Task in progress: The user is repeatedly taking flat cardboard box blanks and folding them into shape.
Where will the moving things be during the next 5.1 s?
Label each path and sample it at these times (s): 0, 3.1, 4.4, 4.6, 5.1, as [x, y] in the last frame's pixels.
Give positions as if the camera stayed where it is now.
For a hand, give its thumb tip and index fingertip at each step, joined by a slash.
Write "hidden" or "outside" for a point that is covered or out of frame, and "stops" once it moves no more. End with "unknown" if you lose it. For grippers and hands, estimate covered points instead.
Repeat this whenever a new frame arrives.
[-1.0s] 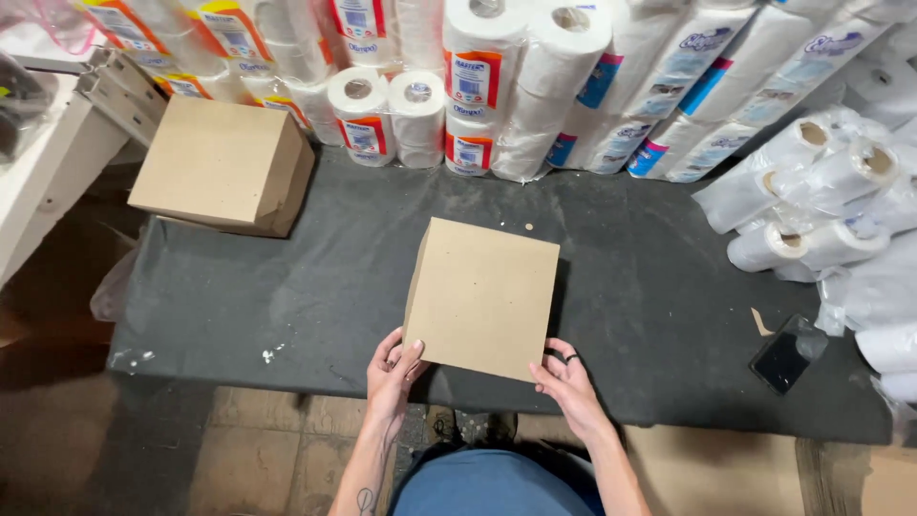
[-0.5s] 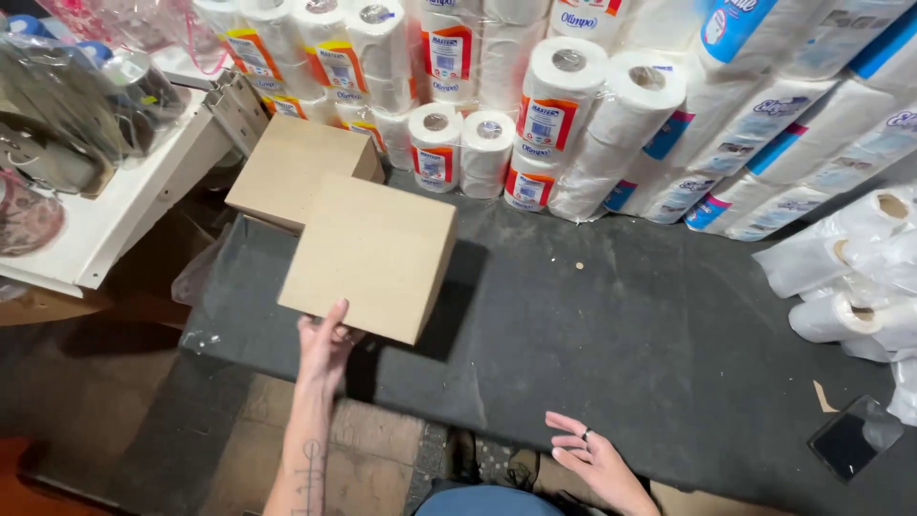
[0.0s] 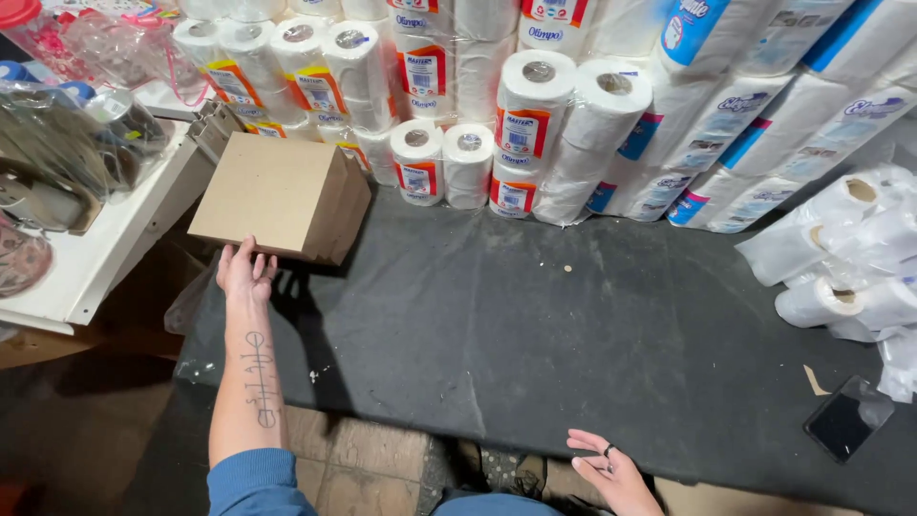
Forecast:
brown cardboard box: [269, 195] hidden [423, 192] stops
brown cardboard clamshell box: hidden [737, 347] [550, 342] [551, 335] [552, 309]
left hand: [251, 234]/[230, 244] [468, 395]/[465, 398] [550, 406]/[552, 413] [549, 391]/[545, 391] [550, 370]/[530, 354]
right hand: [576, 459]/[570, 434] [666, 380]/[666, 377] [611, 404]/[606, 405] [607, 399]/[601, 401] [596, 386]/[591, 383]

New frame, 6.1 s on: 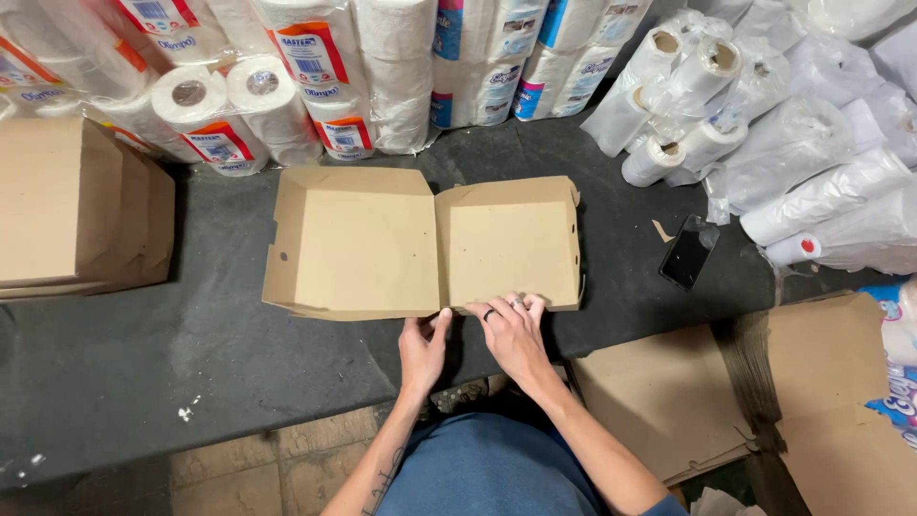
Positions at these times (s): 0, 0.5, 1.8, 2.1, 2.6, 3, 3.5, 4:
brown cardboard clamshell box: [427, 244] [477, 233] [473, 227] [481, 225] [483, 239] [463, 242] [433, 256] [372, 253]
left hand: [448, 311]/[435, 310] [458, 358]/[457, 349] [397, 320]/[403, 317] [406, 319]/[396, 321] [453, 365]/[432, 375] [398, 358]/[439, 329] [427, 353]/[421, 332] [452, 316]/[438, 313]
right hand: [476, 315]/[467, 310] [514, 293]/[507, 299] [430, 311]/[430, 311] [446, 316]/[441, 321] [495, 316]/[515, 297] [518, 305]/[537, 261] [515, 283]/[508, 258] [514, 333]/[517, 308]

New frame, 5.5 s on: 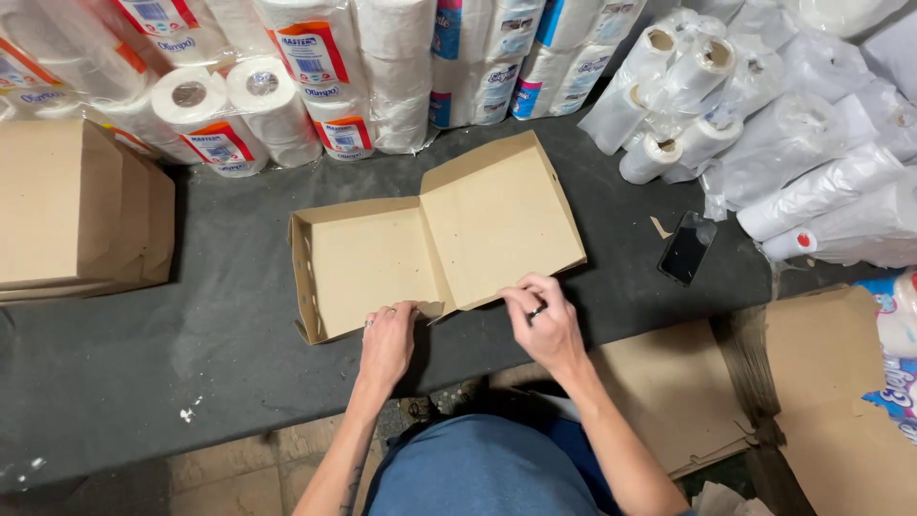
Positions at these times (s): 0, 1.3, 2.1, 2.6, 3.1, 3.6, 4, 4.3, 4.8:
brown cardboard clamshell box: [437, 241] [425, 234] [406, 228] [396, 223] stops
left hand: [416, 312]/[417, 310] [372, 349]/[370, 326] [432, 379]/[459, 345] [471, 317]/[466, 323] [461, 335]/[461, 323] [379, 367]/[377, 360] [368, 364]/[374, 360] [383, 360]/[387, 358] [374, 363]/[377, 360]
right hand: [511, 293]/[502, 294] [443, 317]/[452, 327] [480, 270]/[467, 250] [501, 319]/[500, 311] [482, 323]/[488, 328] [452, 332]/[450, 321] [448, 334]/[434, 332] [446, 338]/[435, 338] [447, 283]/[446, 254]

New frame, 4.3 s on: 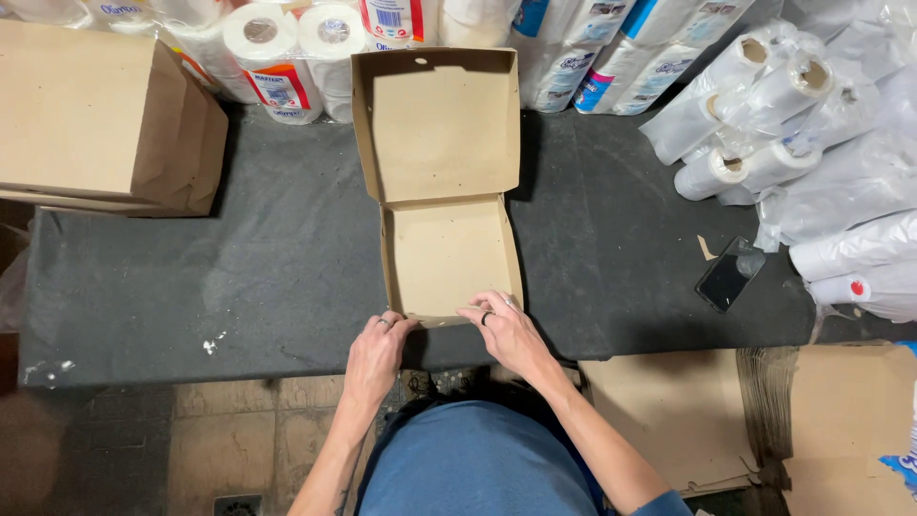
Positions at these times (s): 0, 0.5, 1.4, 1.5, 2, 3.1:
brown cardboard clamshell box: [441, 193] [445, 192] [453, 261] [450, 262] [449, 262] [289, 246]
left hand: [408, 330]/[412, 328] [402, 331]/[404, 328] [354, 300]/[381, 303] [341, 294]/[378, 299] [394, 312]/[380, 310] [281, 314]/[274, 315]
right hand: [475, 320]/[464, 318] [488, 265]/[492, 236] [563, 254]/[533, 254] [558, 261]/[530, 262] [523, 291]/[528, 285] [445, 354]/[443, 338]

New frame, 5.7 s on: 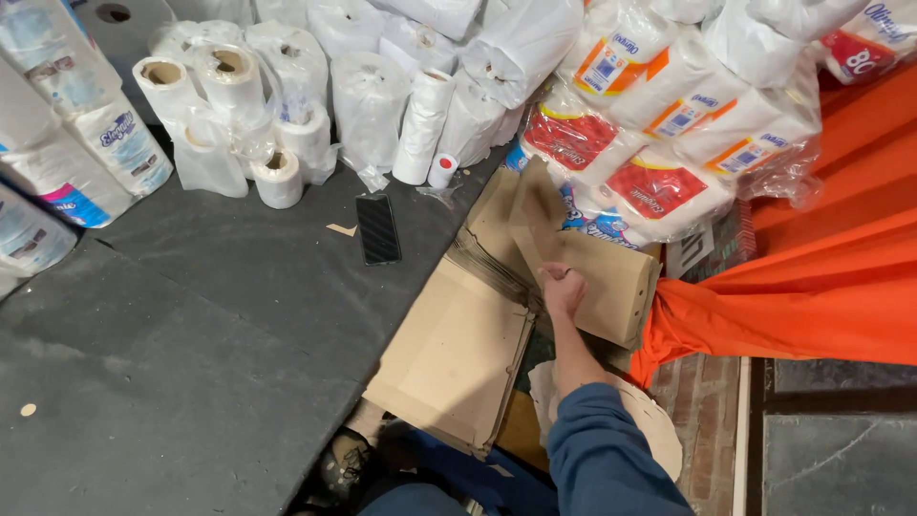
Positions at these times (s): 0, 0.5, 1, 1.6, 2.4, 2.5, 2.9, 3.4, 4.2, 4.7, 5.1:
brown cardboard box blank: [570, 255] [650, 202] hidden outside outside outside outside outside outside outside outside
right hand: [543, 272]/[545, 268] [627, 228]/[635, 225] [199, 431]/[171, 448] outside [195, 465]/[191, 463] [187, 471]/[176, 470] [174, 486]/[160, 480] [159, 501]/[140, 497] [182, 490]/[168, 484] [210, 461]/[207, 476] [211, 464]/[213, 477]

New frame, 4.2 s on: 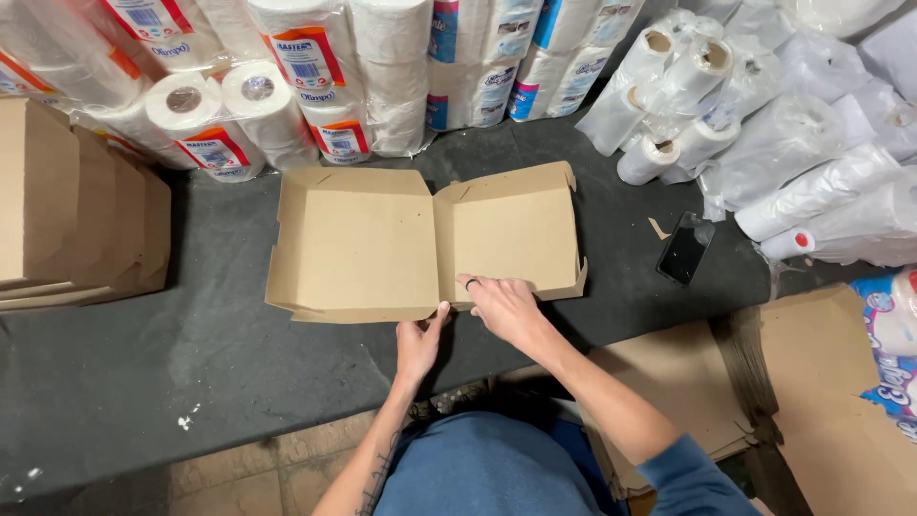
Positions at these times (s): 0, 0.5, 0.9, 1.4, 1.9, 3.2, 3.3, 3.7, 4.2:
brown cardboard box blank: [433, 244] [438, 245] [446, 251] [448, 247] [446, 245] [430, 275] [421, 268] [387, 257] [367, 264]
left hand: [445, 308]/[436, 303] [454, 310]/[446, 307] [471, 368]/[469, 364] [320, 362]/[328, 351] [336, 348]/[343, 340] [403, 377]/[429, 356] [391, 366]/[412, 348] [438, 344]/[420, 339] [443, 319]/[432, 321]
right hand: [475, 307]/[471, 297] [484, 306]/[479, 313] [473, 308]/[466, 317] [388, 332]/[390, 331] [389, 324]/[388, 327] [517, 310]/[509, 277] [519, 292]/[503, 258] [486, 344]/[484, 308] [510, 318]/[506, 315]

